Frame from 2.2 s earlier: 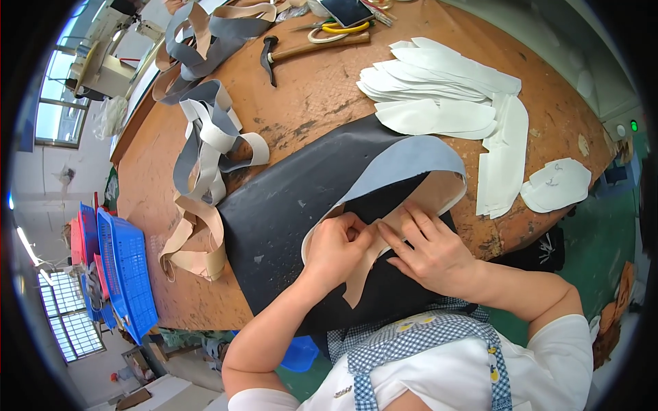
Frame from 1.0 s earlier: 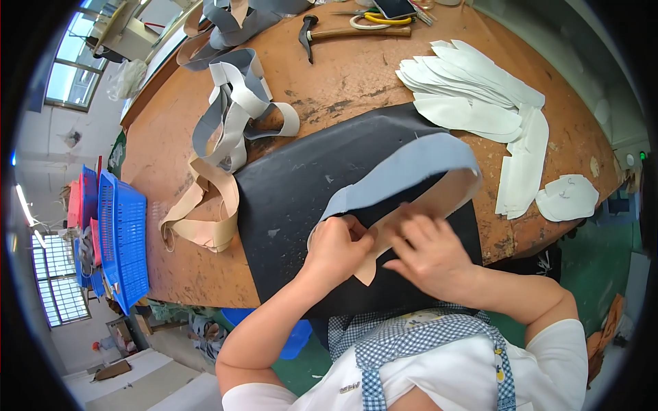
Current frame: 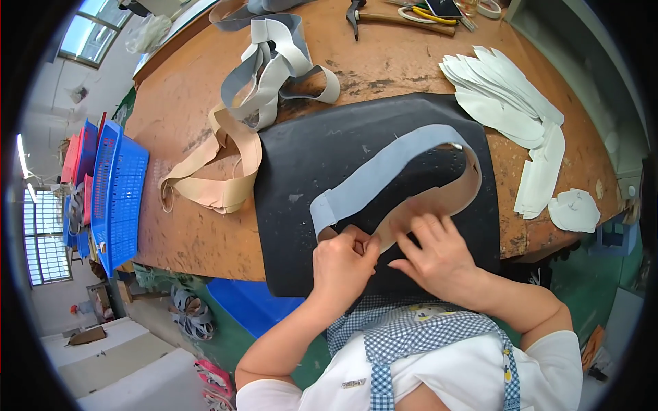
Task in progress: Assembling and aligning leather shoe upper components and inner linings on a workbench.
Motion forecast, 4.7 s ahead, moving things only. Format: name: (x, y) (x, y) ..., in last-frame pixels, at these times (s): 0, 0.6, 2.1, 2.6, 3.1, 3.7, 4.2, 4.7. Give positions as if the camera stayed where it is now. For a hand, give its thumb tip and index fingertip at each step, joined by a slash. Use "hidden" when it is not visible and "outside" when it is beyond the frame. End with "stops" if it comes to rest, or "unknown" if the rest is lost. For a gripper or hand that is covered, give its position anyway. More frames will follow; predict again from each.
blue-gray leather shoe upper with beige lining: (391, 164) (382, 178) (383, 181) (383, 180) (378, 191) (391, 174) (392, 179) (389, 174)
left hand: (377, 240)/(370, 247) (359, 250)/(355, 254) (352, 234)/(347, 225) (377, 238)/(373, 224) (346, 251)/(359, 257) (356, 232)/(379, 233) (368, 242)/(377, 244) (365, 235)/(345, 227)
right hand: (404, 271)/(398, 231) (390, 280)/(379, 242) (442, 154)/(445, 121) (450, 168)/(463, 127) (357, 267)/(362, 259) (394, 245)/(388, 235) (382, 247)/(391, 247) (439, 178)/(442, 174)

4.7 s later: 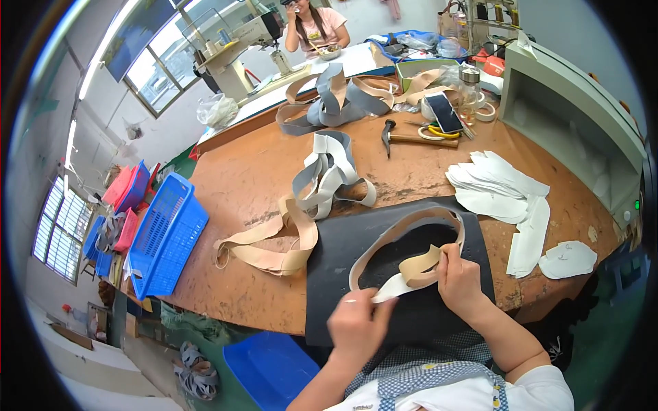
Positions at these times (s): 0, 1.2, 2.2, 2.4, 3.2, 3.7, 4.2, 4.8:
blue-gray leather shoe upper with beige lining: (407, 255) (404, 262) (432, 292) (443, 282) (432, 273) (431, 263) stops
left hand: (389, 297)/(375, 291) (407, 319)/(406, 292) (417, 314)/(420, 301) (425, 309)/(427, 294) (433, 293)/(436, 279) (423, 294)/(428, 272) (430, 273)/(425, 280) (427, 310)/(430, 285)
right hand: (442, 256)/(444, 253) (483, 229)/(473, 231) (446, 298)/(442, 289) (473, 274)/(471, 258) (462, 290)/(462, 281) (462, 293)/(459, 277) (457, 302)/(455, 281) (453, 303)/(452, 283)

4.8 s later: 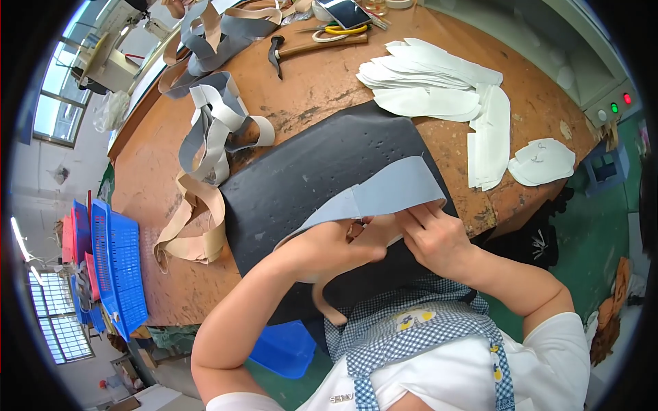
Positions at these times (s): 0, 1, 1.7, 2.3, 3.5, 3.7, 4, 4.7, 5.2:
blue-gray leather shoe upper with beige lining: (365, 199) (369, 208) (364, 223) (361, 229) (349, 233) (349, 231) (349, 230) (336, 236) (333, 226)
left hand: (375, 257)/(373, 220) (381, 230)/(377, 213) (361, 250)/(360, 237) (341, 255)/(352, 239) (332, 260)/(330, 250) (331, 259)/(332, 259) (329, 256)/(332, 264) (321, 267)/(320, 258) (310, 272)/(309, 283)
right hand: (408, 234)/(399, 213) (405, 245)/(397, 221) (397, 266)/(392, 236) (391, 273)/(384, 241) (385, 284)/(369, 252) (385, 283)/(371, 253) (383, 283)/(370, 252) (355, 300)/(346, 266) (357, 296)/(344, 262)

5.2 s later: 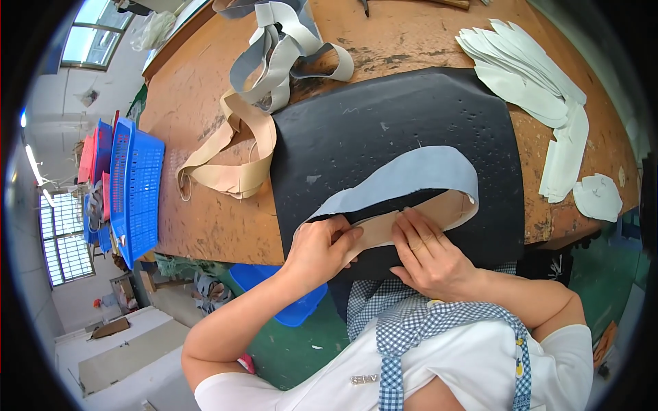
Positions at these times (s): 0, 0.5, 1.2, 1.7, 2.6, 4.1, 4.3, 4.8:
blue-gray leather shoe upper with beige lining: (396, 187) (397, 184) (373, 188) (367, 192) (361, 197) (361, 201) (361, 198) (359, 187)
left hand: (358, 231)/(352, 242) (359, 227)/(352, 242) (355, 243)/(347, 251) (351, 245)/(347, 252) (337, 252)/(337, 256) (332, 258)/(328, 265) (329, 261)/(322, 267) (322, 262)/(322, 252)
right hand: (400, 269)/(399, 229) (401, 269)/(399, 229) (389, 266)/(381, 237) (399, 264)/(383, 236) (378, 271)/(361, 242) (358, 279)/(335, 251) (357, 271)/(330, 251) (366, 279)/(345, 246)

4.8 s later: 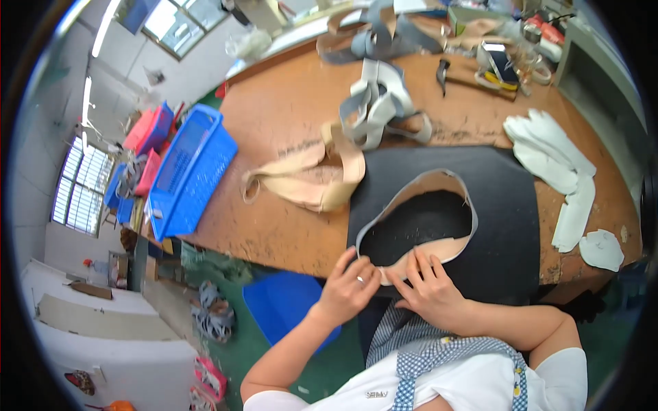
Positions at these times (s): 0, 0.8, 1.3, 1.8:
blue-gray leather shoe upper with beige lining: (416, 224) (443, 219) (447, 219) (448, 221)
left hand: (372, 281)/(375, 272) (439, 288)/(445, 268) (447, 287)/(452, 274) (435, 278)/(438, 268)
right hand: (403, 306)/(395, 270) (455, 286)/(455, 267) (460, 289)/(459, 273) (466, 284)/(463, 270)

